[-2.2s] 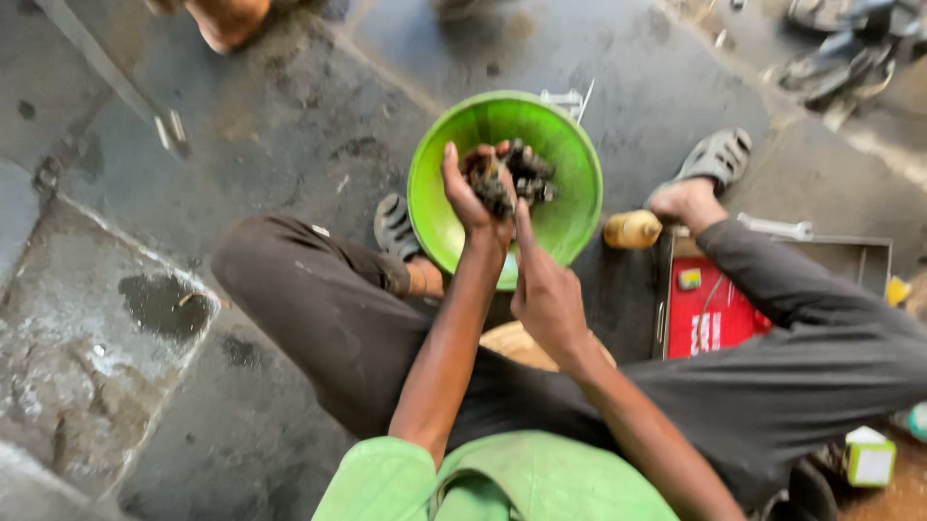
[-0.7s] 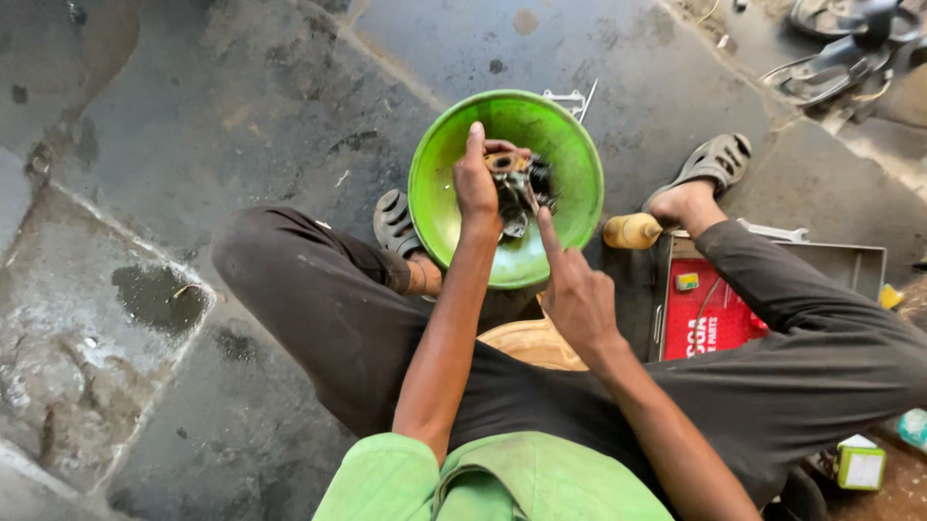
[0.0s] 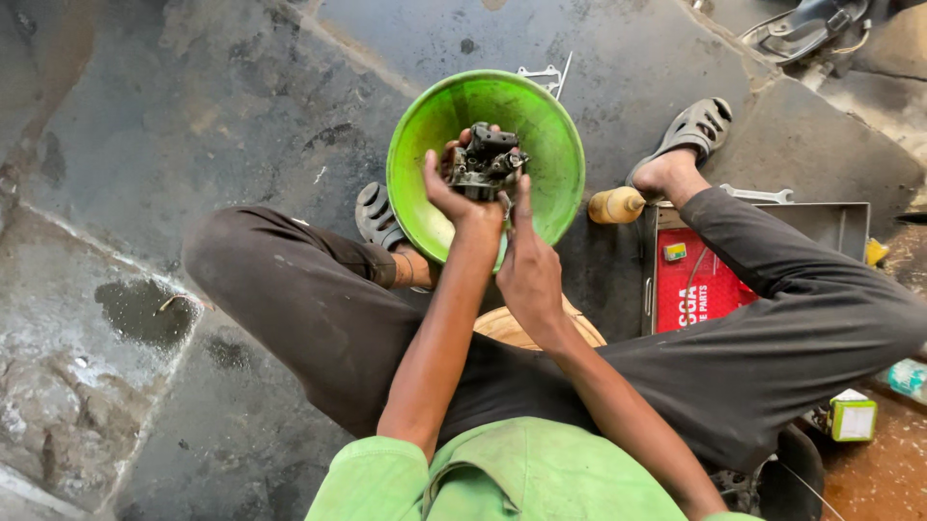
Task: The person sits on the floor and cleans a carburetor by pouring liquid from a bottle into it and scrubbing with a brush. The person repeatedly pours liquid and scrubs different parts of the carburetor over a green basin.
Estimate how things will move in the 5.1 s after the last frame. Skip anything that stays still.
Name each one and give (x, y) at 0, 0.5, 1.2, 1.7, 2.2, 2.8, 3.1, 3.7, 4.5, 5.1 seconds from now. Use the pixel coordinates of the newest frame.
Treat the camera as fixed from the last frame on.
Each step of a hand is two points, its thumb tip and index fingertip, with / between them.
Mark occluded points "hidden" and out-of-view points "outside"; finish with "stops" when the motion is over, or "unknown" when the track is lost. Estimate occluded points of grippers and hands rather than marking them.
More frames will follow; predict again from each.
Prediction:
dark metal carburetor: (487, 162) (477, 160) (491, 156) (493, 161) (498, 165) (497, 162) (482, 153) (460, 146) (490, 142) (515, 134)
worn toothbrush: (508, 216) (526, 223) (548, 178) (550, 183) (533, 215) (537, 219) (619, 201) (546, 215) (570, 147) (614, 158)
left hand: (431, 152)/(452, 146) (409, 149)/(440, 143) (426, 130)/(457, 134) (442, 122)/(476, 134) (449, 123)/(486, 138) (439, 128)/(475, 136) (426, 142)/(457, 130) (408, 123)/(439, 108) (451, 123)/(477, 116) (455, 87)/(500, 94)
right hand: (516, 246)/(537, 187) (536, 258)/(527, 224) (572, 187)/(556, 173) (577, 191)/(577, 184) (559, 208)/(555, 207) (565, 217)/(567, 230) (636, 218)/(628, 236) (554, 223)/(551, 210) (575, 173)/(576, 131) (612, 210)/(631, 143)

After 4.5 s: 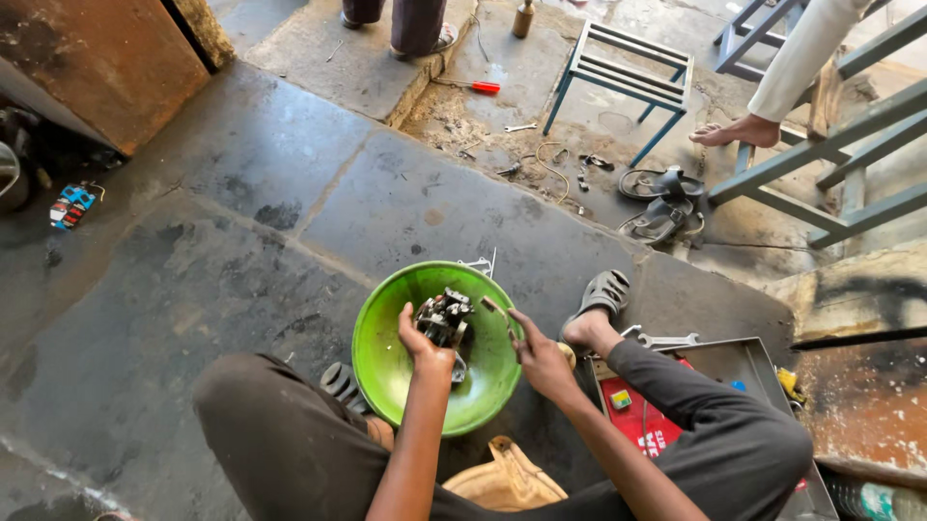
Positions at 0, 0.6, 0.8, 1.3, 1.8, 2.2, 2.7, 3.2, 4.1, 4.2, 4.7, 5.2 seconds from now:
dark metal carburetor: (442, 318) (456, 318) (465, 353) (454, 374) (449, 370) (496, 360) (471, 337) (445, 303) (453, 297) (443, 300) (443, 314) (438, 312)
worn toothbrush: (507, 323) (527, 341) (540, 370) (476, 374) (544, 340) (552, 318) (512, 286) (480, 384) (458, 360) (456, 385) stops
left hand: (408, 304)/(430, 299) (406, 284)/(441, 288) (419, 304)/(459, 318) (425, 346)/(468, 349) (418, 347)/(456, 336) (449, 364)/(468, 299) (435, 304)/(472, 295) (412, 291)/(443, 288) (429, 300)/(427, 276) (421, 305)/(426, 278) (422, 311)/(425, 294) (419, 312)/(421, 292)
right hand: (514, 344)/(511, 310) (533, 383)/(537, 330) (551, 412)/(549, 362) (505, 414)/(475, 369) (510, 373)/(498, 362) (516, 374)/(516, 328) (497, 334)/(524, 278) (501, 424)/(494, 386) (466, 396)/(471, 392) (468, 403)/(469, 394) (457, 408)/(464, 404) (459, 407)/(466, 407)

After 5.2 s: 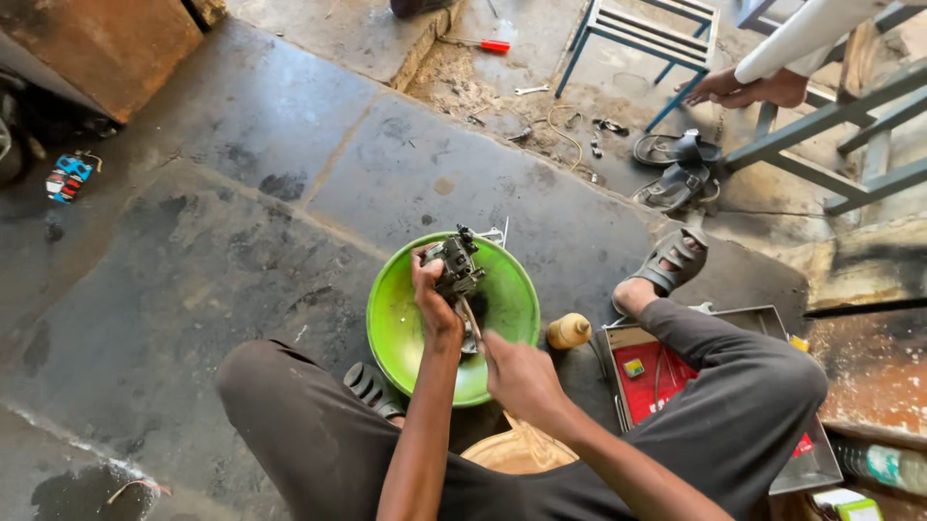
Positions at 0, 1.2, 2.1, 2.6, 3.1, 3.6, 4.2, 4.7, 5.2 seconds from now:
dark metal carburetor: (455, 265) (462, 269) (449, 265) (451, 250) (448, 255) (456, 262) (457, 259) (450, 250) (441, 245)
worn toothbrush: (474, 327) (479, 336) (482, 324) (487, 323) (498, 324) (499, 325) (506, 333) (505, 332) (507, 307)
left hand: (437, 266)/(437, 248) (440, 268)/(448, 256) (426, 263)/(428, 248) (420, 256)/(436, 239) (418, 255)/(434, 243) (423, 266)/(436, 245) (423, 265)/(440, 241) (417, 253)/(433, 232) (405, 248)/(419, 238)
right hand: (483, 350)/(490, 349) (487, 352)/(491, 352) (492, 336)/(495, 335) (500, 316)/(486, 327) (508, 309)/(498, 321) (504, 316)/(503, 317) (516, 323)/(509, 334) (529, 336)/(521, 344) (531, 348)/(517, 319)

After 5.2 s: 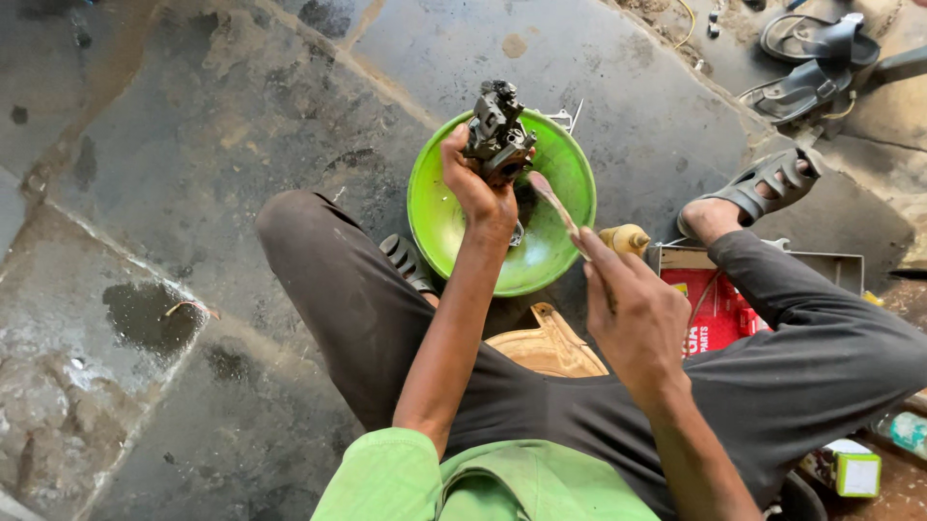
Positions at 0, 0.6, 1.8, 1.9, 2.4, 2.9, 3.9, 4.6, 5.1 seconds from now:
dark metal carburetor: (498, 133) (512, 147) (500, 159) (507, 162) (501, 145) (519, 169) (535, 182) (531, 167) (446, 129)
worn toothbrush: (568, 223) (524, 226) (516, 239) (524, 221) (590, 231) (583, 249) (579, 212) (580, 192) (530, 229)
left hand: (455, 131)/(474, 120) (486, 141)/(493, 132) (471, 144)/(490, 138) (480, 145)/(492, 141) (460, 137)/(509, 119) (490, 157)/(520, 139) (532, 170)/(533, 157) (521, 161)/(519, 152) (408, 123)/(436, 99)
right hand: (585, 275)/(577, 240) (549, 278)/(535, 228) (531, 287)/(527, 238) (537, 275)/(532, 225) (592, 288)/(593, 243) (600, 299)/(600, 250) (624, 236)/(591, 210) (631, 212)/(594, 198) (545, 249)/(541, 228)

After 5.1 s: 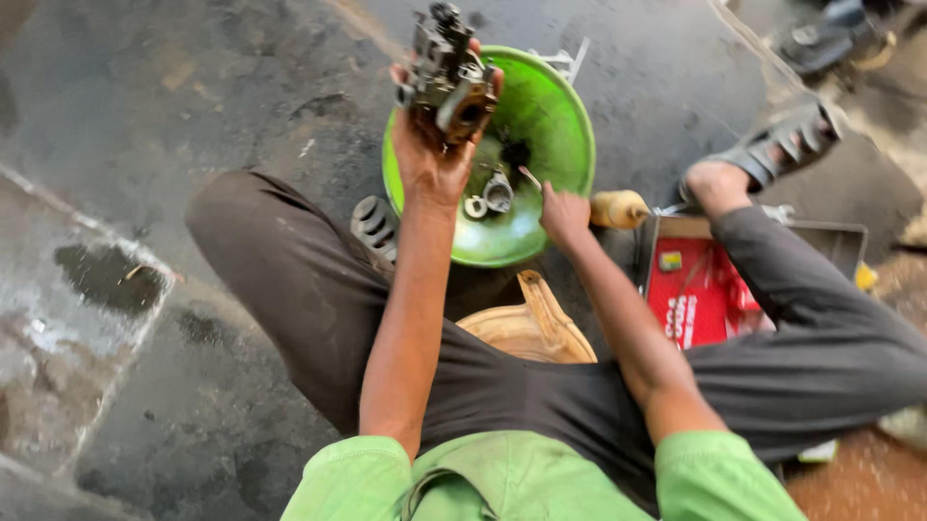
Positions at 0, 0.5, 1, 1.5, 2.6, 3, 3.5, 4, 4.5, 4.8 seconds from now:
dark metal carburetor: (448, 78) (489, 83) (514, 98) (524, 108) (527, 119) (509, 112) (505, 126) (481, 117) (477, 110) (469, 122)
worn toothbrush: (536, 182) (567, 164) (529, 171) (498, 177) (532, 163) (542, 172) (529, 170) (553, 219) (527, 154) (536, 202)
left hand: (400, 70)/(434, 38) (429, 73)/(472, 41) (472, 83)/(521, 68) (482, 88)/(505, 81) (494, 101)/(509, 95) (483, 86)/(502, 75) (472, 99)/(495, 85) (449, 99)/(483, 77) (442, 111)/(475, 92) (431, 112)/(460, 91)
right hand: (551, 205)/(548, 182) (579, 184)/(574, 162) (553, 230)/(544, 179) (532, 238)/(517, 182) (543, 232)/(543, 176) (550, 239)/(559, 202) (551, 213)/(545, 172) (564, 266)/(562, 208) (535, 238)/(538, 183) (539, 245)/(543, 200)

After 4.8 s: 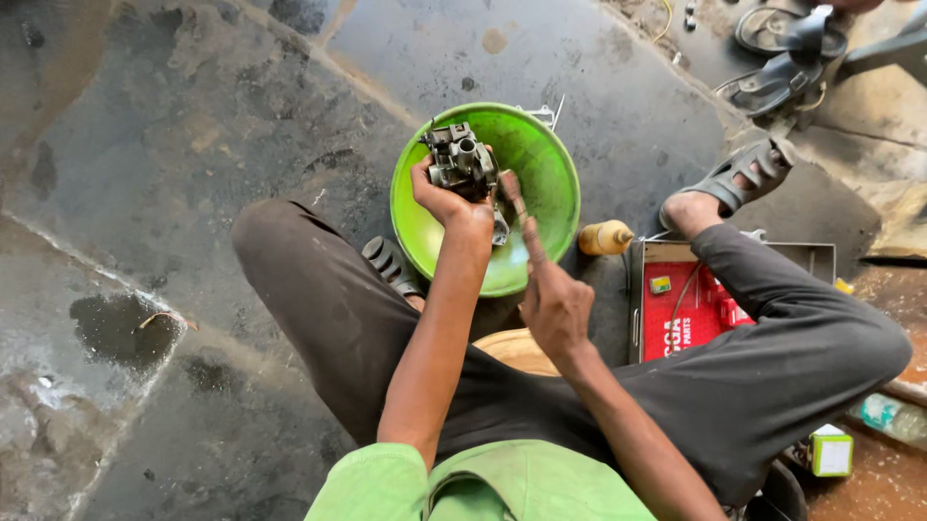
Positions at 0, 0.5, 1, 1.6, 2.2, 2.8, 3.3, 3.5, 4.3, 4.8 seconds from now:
dark metal carburetor: (461, 161) (458, 174) (462, 159) (463, 190) (483, 161) (475, 162) (504, 182) (532, 169) (538, 180) (538, 182)
worn toothbrush: (524, 220) (506, 222) (498, 191) (508, 236) (534, 220) (517, 202) (517, 202) hidden hidden hidden
yellow squeeze bottle with nozzle: (605, 237) (605, 237) (605, 237) (605, 237) (584, 240) (575, 242) (704, 126) (785, 95) (690, 137) (684, 143)
left hand: (428, 154)/(451, 136) (430, 163)/(455, 141) (431, 151)/(464, 116) (432, 169)/(464, 137) (457, 122)/(502, 115) (433, 131)/(481, 135) (462, 148)/(504, 151) (534, 162)/(529, 143) (567, 202)/(535, 149) (569, 206)/(535, 150)
right hand: (530, 258)/(530, 214) (522, 269)/(520, 219) (509, 252)/(522, 202) (513, 272)/(519, 227) (558, 234)/(532, 219) (567, 240)/(577, 207) (718, 121)/(699, 127) (797, 110)/(777, 94) (659, 178)/(697, 135) (642, 184)/(676, 147)

